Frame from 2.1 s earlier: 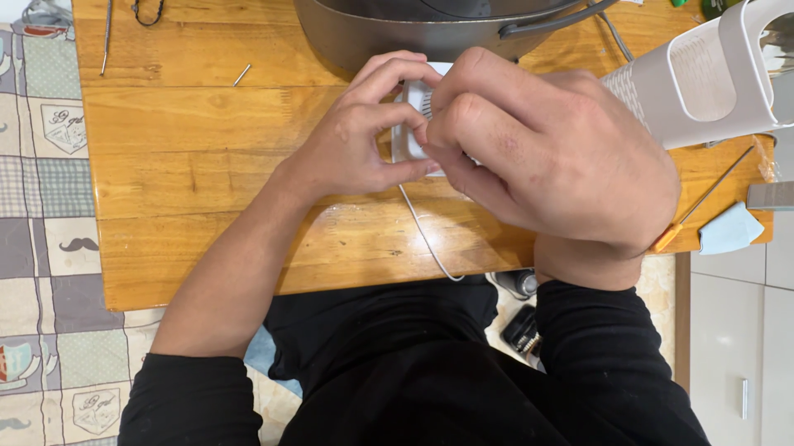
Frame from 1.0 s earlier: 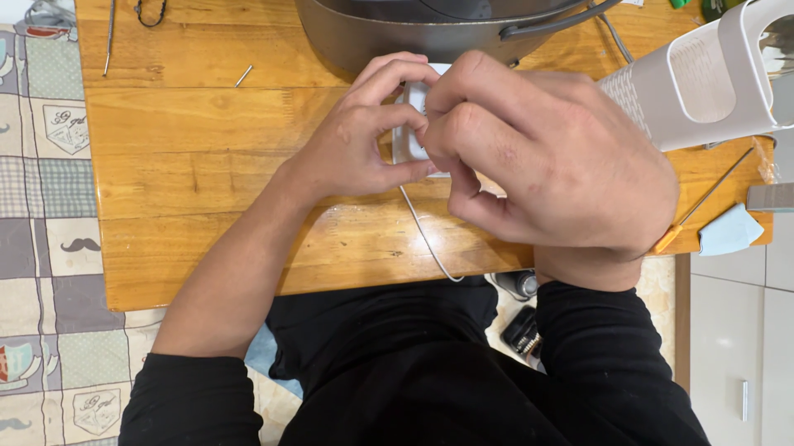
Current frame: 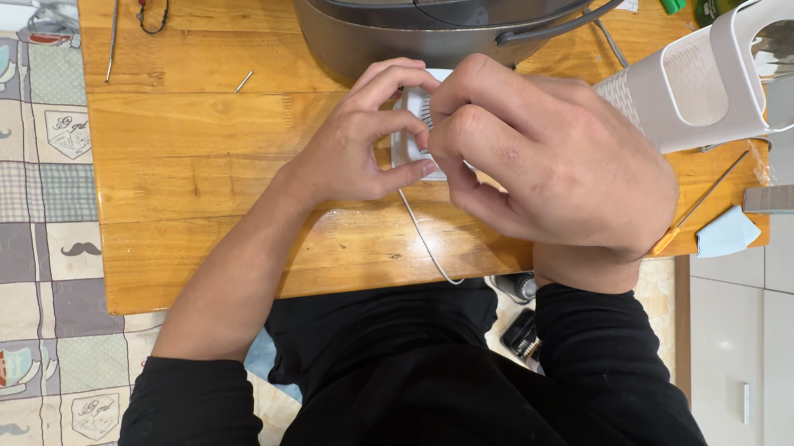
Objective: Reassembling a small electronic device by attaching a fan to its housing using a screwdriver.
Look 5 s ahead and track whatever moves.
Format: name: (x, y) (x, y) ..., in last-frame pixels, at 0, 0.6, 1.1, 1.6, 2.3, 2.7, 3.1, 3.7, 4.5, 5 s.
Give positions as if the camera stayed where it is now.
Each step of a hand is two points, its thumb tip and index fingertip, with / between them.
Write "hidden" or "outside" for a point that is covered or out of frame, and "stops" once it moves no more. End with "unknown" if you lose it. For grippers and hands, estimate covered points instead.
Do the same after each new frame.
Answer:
black screwdriver handle: hidden hidden hidden (631, 122) (659, 116) (660, 114) (665, 114) (698, 104) (503, 98) (583, 103)
metal screwdriver shaft: hidden hidden hidden (526, 111) (540, 102) (542, 102) (545, 101) (589, 126) hidden hidden
white vented cover: (423, 115) (423, 115) (423, 115) (423, 115) (423, 115) (423, 115) (423, 115) (423, 115) (450, 127) (485, 121)
long silver screw: hidden hidden hidden hidden (430, 160) (437, 160) (439, 155) hidden hidden (225, 79)
left hand: (439, 163)/(427, 150) (441, 161)/(427, 151) (413, 145)/(423, 149) (420, 150)/(425, 152) (426, 152)/(426, 155) (434, 157)/(437, 160) (439, 154)/(435, 155) (196, 60)/(209, 64) (266, 28)/(257, 40) (419, 120)/(399, 102)
right hand: (451, 134)/(464, 147) (437, 137)/(469, 147) (466, 149)/(472, 164) (609, 156)/(683, 169) (644, 138)/(720, 145) (641, 138)/(713, 144) (649, 136)/(717, 142) (657, 118)/(670, 107) (474, 140)/(475, 90) (538, 135)/(545, 88)

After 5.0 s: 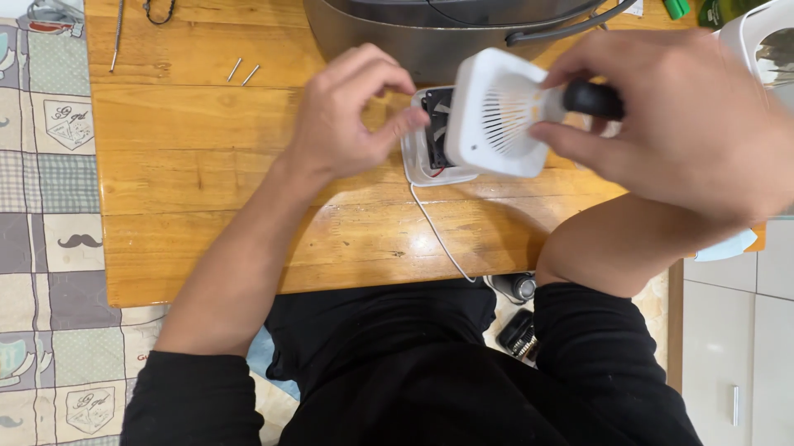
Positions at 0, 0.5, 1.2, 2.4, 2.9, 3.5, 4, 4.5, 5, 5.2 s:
black screwdriver handle: (593, 99) (607, 52) (551, 57) (604, 71) (576, 85) (564, 99) (554, 110) (429, 126) (391, 132) (375, 136)
metal screwdriver shaft: hidden (787, 128) (716, 88) hidden hidden hidden hidden (588, 92) (527, 88) (507, 85)
white vented cover: (501, 113) (551, 111) (529, 113) (532, 107) stops
white device housing: (424, 146) (440, 153) (443, 162) (488, 86) (481, 87) (657, 77) (487, 102) (411, 126) (376, 133) (356, 136)
black square fan: (438, 128) (463, 125) (458, 127) (409, 78) (386, 109) (466, 128) (464, 234) (449, 215) stops
left hand: (429, 113)/(408, 95) (457, 173)/(459, 108) (459, 187)/(466, 85) (436, 180)/(404, 33) (446, 169)/(444, 92) (460, 167)/(444, 109) (471, 229)/(455, 226) (358, 201)/(349, 196) (374, 205)/(387, 42) (354, 196)/(378, 46)
right hand: (547, 131)/(555, 84) (612, 105)/(591, 83) (543, 112)/(582, 69) (529, 115)/(543, 18) (515, 170)/(534, 16) (654, 165)/(645, 88) (497, 183)/(484, 46) (441, 192)/(382, 98) (397, 187)/(369, 114) (368, 183)/(359, 116)

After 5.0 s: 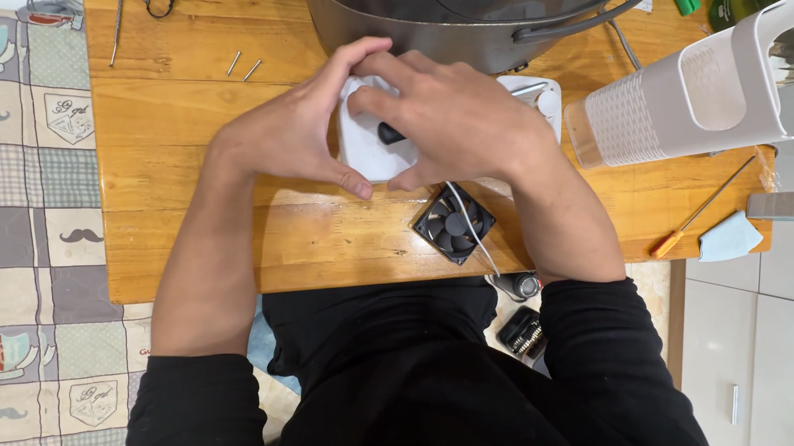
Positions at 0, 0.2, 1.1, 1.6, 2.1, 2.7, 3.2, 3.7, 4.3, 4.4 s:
black screwdriver handle: (391, 133) (375, 136) (461, 108) (428, 128) (419, 131) (443, 128) (436, 111) (452, 112) stops
metal screwdriver shaft: (528, 89) (508, 86) (374, 92) (385, 121) (379, 125) (369, 101) (299, 52) (386, 79) (379, 64) (382, 69)
white device housing: (376, 134) (355, 136) (370, 130) stops
left hand: (373, 205)/(387, 42) (354, 196)/(378, 46) (400, 95)/(383, 89) (418, 132)/(404, 115) (424, 136)/(398, 120) (389, 105)/(372, 95) (209, 13)/outside (333, 50)/(383, 33) (347, 42)/(368, 46) (347, 39)/(367, 48)
right hand: (396, 188)/(369, 113) (367, 183)/(359, 116) (438, 114)/(467, 110) (417, 127)/(414, 110) (420, 128)/(410, 116) (425, 118)/(420, 111) (420, 116)/(444, 123) (438, 123)/(464, 113) (448, 112)/(467, 94) (444, 110)/(460, 92)

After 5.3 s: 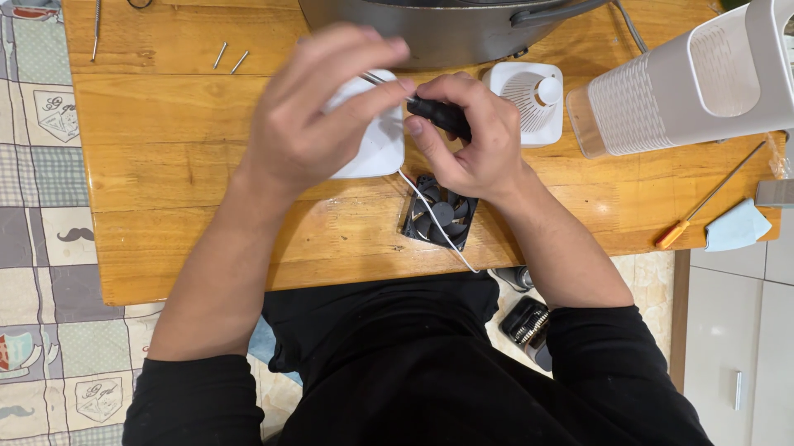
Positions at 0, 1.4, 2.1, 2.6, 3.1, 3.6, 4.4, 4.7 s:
black screwdriver handle: (442, 115) (456, 113) (482, 123) (514, 116) (545, 109) (566, 112) (561, 106) (544, 102)
metal screwdriver shaft: (382, 84) (386, 81) (406, 128) (432, 122) (413, 156) (426, 154) (425, 152) (415, 141)
white device housing: (362, 130) (362, 130) (367, 117) (371, 114) (374, 119) (383, 125) (384, 121) (376, 113)
left hand: (384, 89)/(406, 76) (380, 81)/(370, 74) (392, 175)/(394, 105) (399, 168)/(405, 125) (399, 169)/(404, 128) (407, 175)/(413, 141) (406, 172)/(406, 128) (413, 155)/(394, 117)
right hand: (414, 119)/(430, 93) (422, 111)/(444, 91) (450, 136)/(446, 113) (464, 134)/(436, 122) (420, 153)/(432, 148) (427, 152)/(452, 150) (419, 152)/(450, 151) (411, 140)/(441, 139)

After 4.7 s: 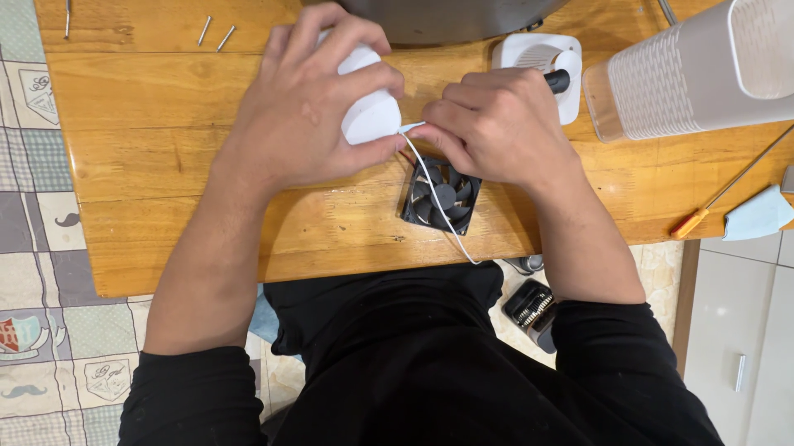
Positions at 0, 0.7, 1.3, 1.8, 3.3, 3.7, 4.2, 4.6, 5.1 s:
black screwdriver handle: (556, 81) (540, 88) (542, 87) (543, 91) (551, 81) (551, 82) (550, 89) (537, 96) (541, 84)
metal screwdriver shaft: (413, 125) (403, 112) (402, 114) (401, 110) (408, 115) (409, 114) (411, 114) (411, 118) (411, 111)
white device housing: (365, 97) (351, 87) (350, 90) (348, 88) (365, 105) (370, 114) (376, 124) stops
left hand: (410, 140)/(390, 98) (402, 120)/(378, 87) (398, 122)/(378, 87) (401, 122)/(374, 88) (405, 146)/(392, 109) (400, 161)/(397, 98) (404, 172)/(406, 114) (404, 171)/(411, 102) (407, 191)/(417, 86)
right hand: (409, 124)/(442, 122) (400, 112)/(423, 107) (399, 114)/(422, 105) (399, 111)/(422, 108) (406, 111)/(437, 114) (414, 110)/(429, 110) (421, 106)/(435, 111) (426, 116)/(429, 114) (421, 108)/(425, 105)

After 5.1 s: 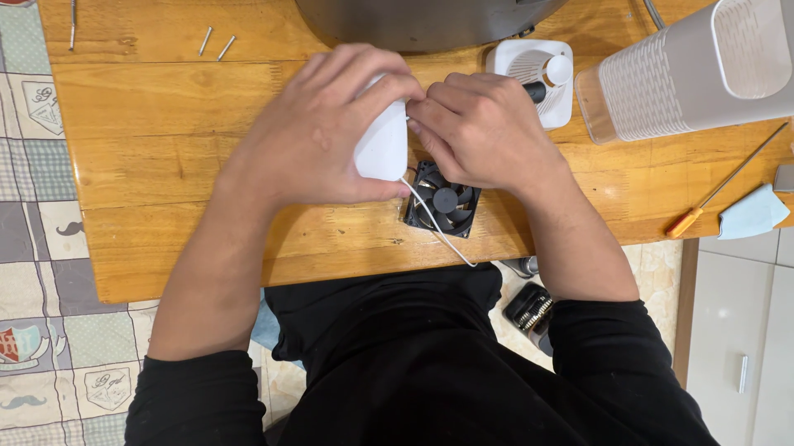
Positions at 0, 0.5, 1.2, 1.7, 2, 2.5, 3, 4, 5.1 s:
black screwdriver handle: (533, 92) (521, 111) (545, 69) (546, 72) (551, 74) (550, 79) (557, 68) (570, 69) (572, 68)
metal screwdriver shaft: (409, 119) (397, 147) (423, 121) (424, 139) (426, 129) (424, 119) (423, 108) (442, 99) (450, 104)
white device housing: (376, 133) (374, 120) (380, 139) (383, 150) (386, 148) (394, 145) (386, 136) (401, 144) (408, 147)
left hand: (406, 196)/(414, 95) (398, 165)/(407, 79) (391, 182)/(422, 110) (397, 184)/(414, 135) (399, 185)/(417, 136) (405, 189)/(433, 120) (397, 195)/(414, 90) (404, 206)/(421, 109) (386, 210)/(414, 103)
right hand: (418, 117)/(422, 113) (408, 143)/(421, 145) (422, 117)/(439, 116) (423, 133)/(443, 132) (422, 124)/(449, 128) (426, 100)/(447, 108) (423, 106)/(439, 108) (441, 106)/(443, 98) (462, 98)/(451, 103)

